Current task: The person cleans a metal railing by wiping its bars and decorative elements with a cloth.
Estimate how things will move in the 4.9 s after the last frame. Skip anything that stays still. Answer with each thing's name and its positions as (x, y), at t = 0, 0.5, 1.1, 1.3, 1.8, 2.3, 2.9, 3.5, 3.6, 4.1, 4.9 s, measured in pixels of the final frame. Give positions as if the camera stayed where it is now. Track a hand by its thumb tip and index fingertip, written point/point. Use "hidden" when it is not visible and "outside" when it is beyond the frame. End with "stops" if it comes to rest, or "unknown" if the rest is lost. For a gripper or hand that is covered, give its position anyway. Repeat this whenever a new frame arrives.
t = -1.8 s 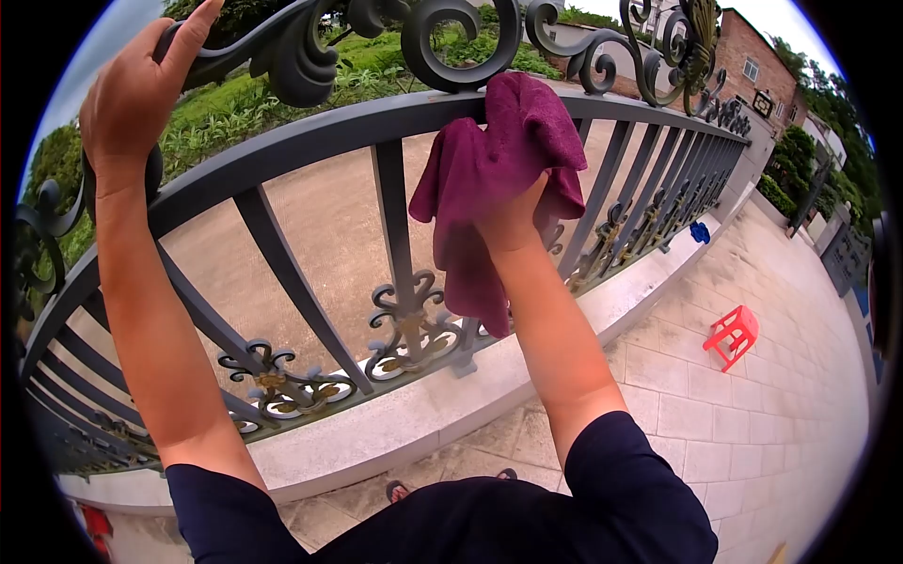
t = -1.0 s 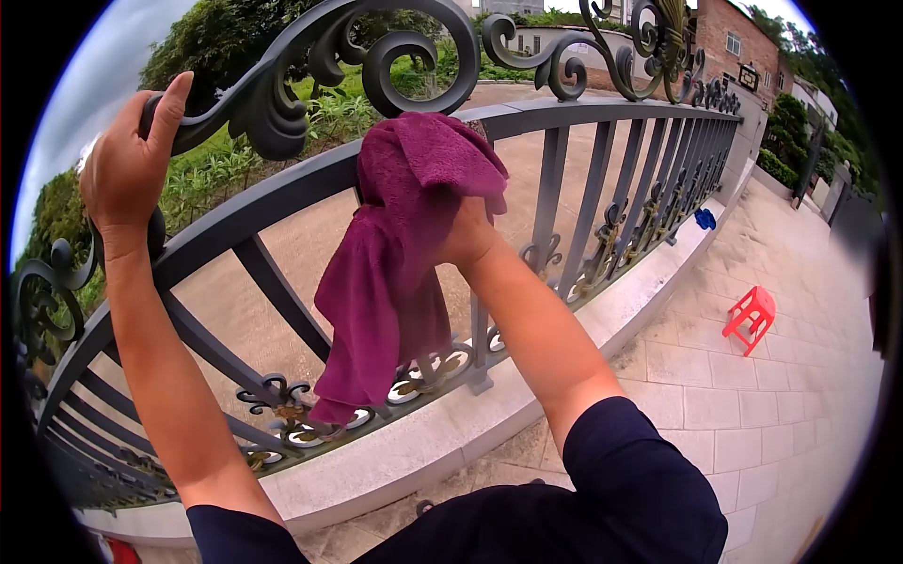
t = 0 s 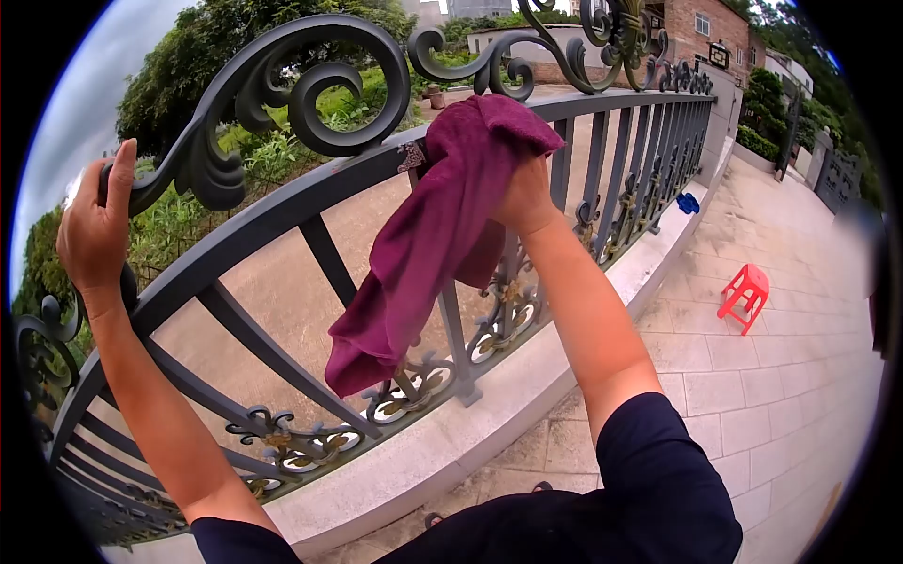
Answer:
purple cloth: (444, 211) (529, 162) (509, 179) (509, 172) (513, 165) (516, 172) (513, 175) (512, 178) (518, 174) (519, 176) (512, 180)
left hand: (131, 154)/(117, 166) (120, 157)/(108, 166) (113, 156)/(110, 176) (113, 153)/(111, 176) (112, 157)/(108, 166) (418, 218)/(402, 206) (460, 138)/(478, 111) (450, 139)/(477, 111) (443, 141)/(465, 111) (445, 140)/(457, 114) (445, 142)/(476, 116)
right hand: (454, 171)/(461, 125) (502, 145)/(499, 117) (480, 177)/(475, 143) (478, 186)/(469, 145) (489, 197)/(485, 136) (499, 188)/(475, 136) (491, 169)/(466, 131) (484, 170)/(467, 134) (495, 157)/(468, 128) (496, 149)/(464, 126) (485, 167)/(464, 137)

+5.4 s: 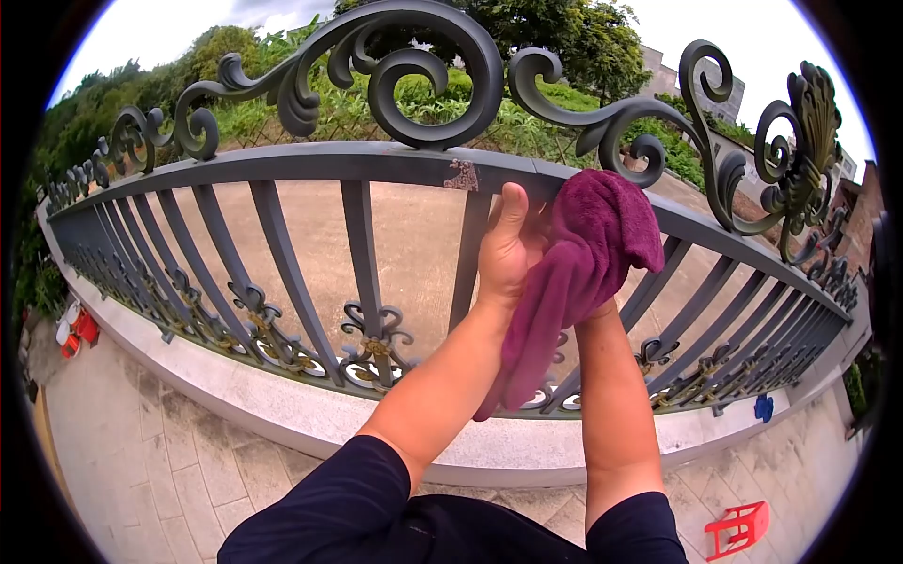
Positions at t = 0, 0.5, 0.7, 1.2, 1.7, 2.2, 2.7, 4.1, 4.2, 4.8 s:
purple cloth: (578, 265) (567, 265) (571, 261) (542, 248) (468, 232) (535, 275) (530, 263) (541, 241) (543, 241) (479, 239)
left hand: (502, 181)/(568, 178) (503, 191)/(565, 183) (500, 182)/(555, 164) (467, 277)/(489, 267) (283, 234)/(289, 233) (289, 233)/(295, 234) (298, 238)/(291, 241) stops
right hand: (568, 234)/(565, 198) (534, 234)/(557, 191) (540, 227)/(553, 180) (506, 226)/(530, 185) (479, 180)/(495, 178) (523, 266)/(545, 222) (501, 267)/(522, 215) (521, 208)/(546, 180) (522, 208)/(545, 180) (507, 188)/(512, 173)

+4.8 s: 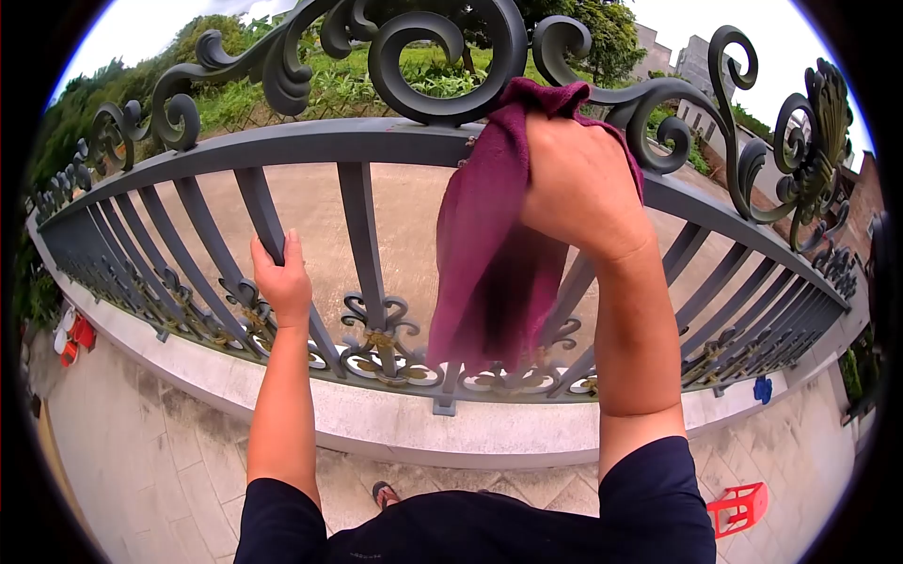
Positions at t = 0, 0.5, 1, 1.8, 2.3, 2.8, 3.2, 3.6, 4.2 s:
purple cloth: (497, 226) (476, 215) (466, 209) (467, 292) (467, 248) (443, 299) (435, 341) (430, 359) (448, 267)
right hand: (527, 169)/(532, 152) (502, 158)/(522, 148) (484, 139)/(502, 123) (475, 252)/(502, 222) (481, 173)/(467, 162) (452, 236)/(465, 217) (437, 314)/(453, 299) (437, 325)/(452, 314) (463, 187)/(467, 167)

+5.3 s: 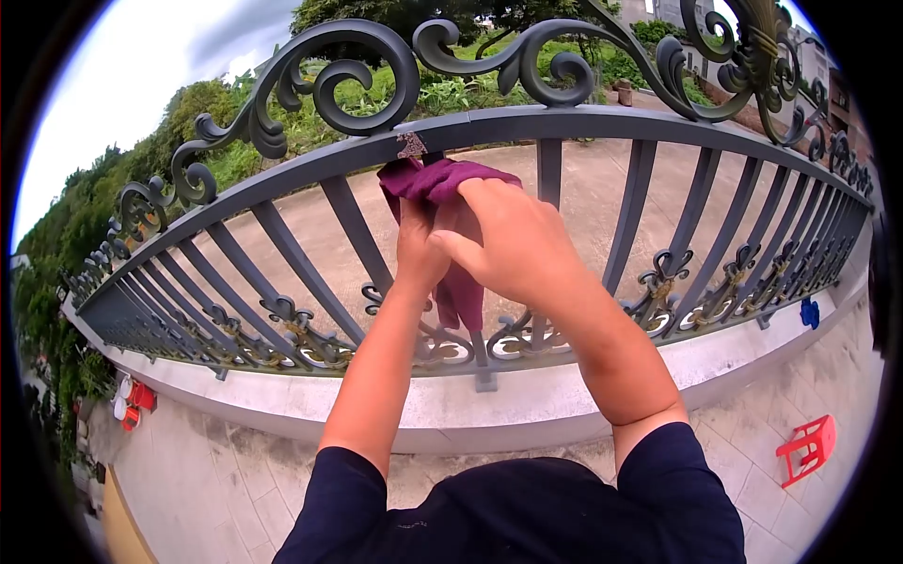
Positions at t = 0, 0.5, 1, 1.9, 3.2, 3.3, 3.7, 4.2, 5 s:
purple cloth: (440, 197) (472, 221) (467, 224) (490, 280) (491, 232) (493, 264) (485, 322) (483, 245) (488, 298)
left hand: (454, 205)/(440, 183) (429, 163)/(439, 152) (444, 160)/(447, 143) (466, 245)/(457, 234) (461, 181)/(434, 173) (472, 227)/(445, 219) (492, 315)/(472, 309) (459, 205)/(456, 191) unknown
right hand: (450, 234)/(471, 201) (729, 67)/(738, 64) (712, 12)/(727, 4) (706, 18)/(710, 4) (695, 22)/(704, 11) (695, 24)/(704, 13) (693, 29)/(702, 17) (711, 26)/(717, 15) unknown

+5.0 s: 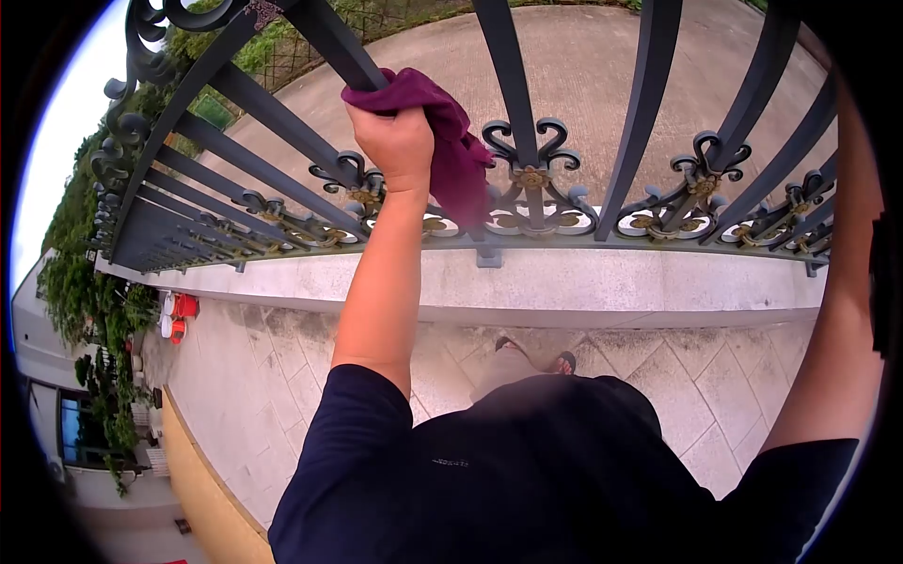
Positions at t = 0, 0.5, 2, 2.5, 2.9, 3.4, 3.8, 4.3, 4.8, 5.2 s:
purple cloth: (457, 167) (472, 192) (349, 64) (336, 44) (339, 37) (353, 56) (373, 43) (344, 71) (357, 47) (332, 130)

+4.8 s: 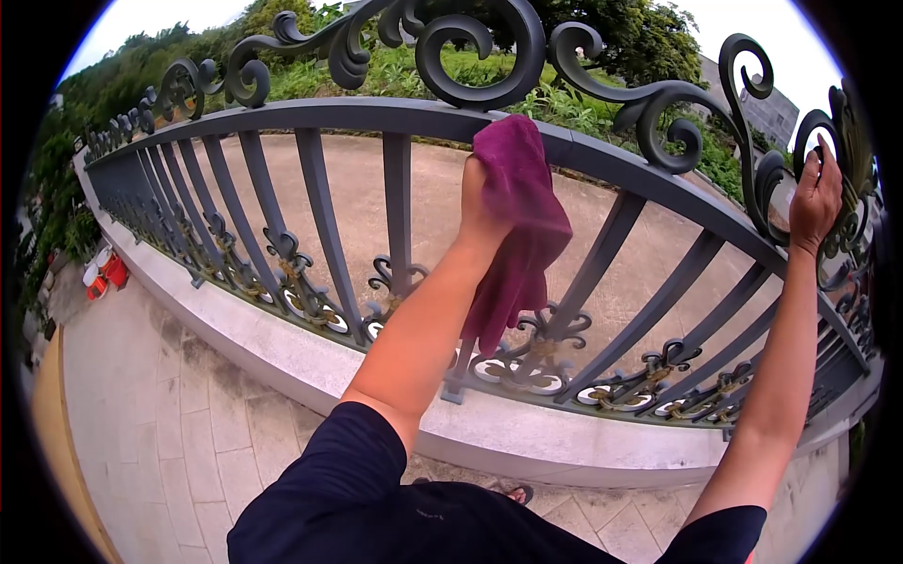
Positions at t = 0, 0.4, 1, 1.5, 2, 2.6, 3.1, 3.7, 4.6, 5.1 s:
purple cloth: (522, 211) (465, 258) (479, 188) (396, 188) (452, 165) (396, 216) (408, 233) (217, 186) (235, 233) (165, 186)
left hand: (533, 165)/(524, 142) (525, 232)/(504, 191) (534, 204)/(528, 141) (421, 131)/(419, 89) (490, 146)/(499, 116) (423, 158)/(383, 108) (418, 213)/(408, 165) (203, 112)/(209, 106) (211, 145)/(178, 136) (171, 108)/(152, 107)

